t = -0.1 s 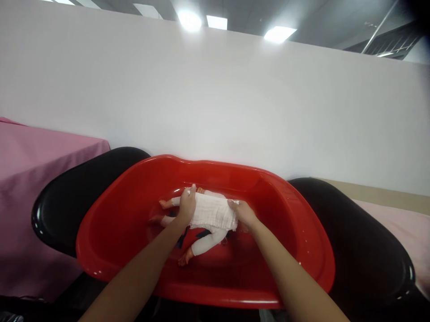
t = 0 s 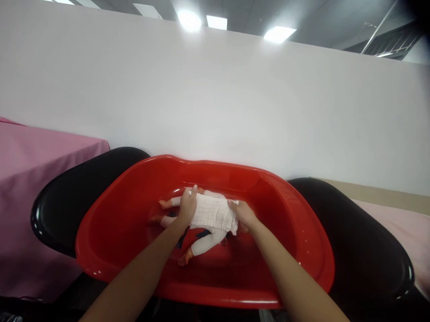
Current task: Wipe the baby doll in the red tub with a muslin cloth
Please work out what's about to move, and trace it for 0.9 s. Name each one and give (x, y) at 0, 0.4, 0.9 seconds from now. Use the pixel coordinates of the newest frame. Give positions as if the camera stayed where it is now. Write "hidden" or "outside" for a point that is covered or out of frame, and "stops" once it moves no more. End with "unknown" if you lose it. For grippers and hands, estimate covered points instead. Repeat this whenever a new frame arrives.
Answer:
white muslin cloth: (213, 212) (219, 212) (223, 218)

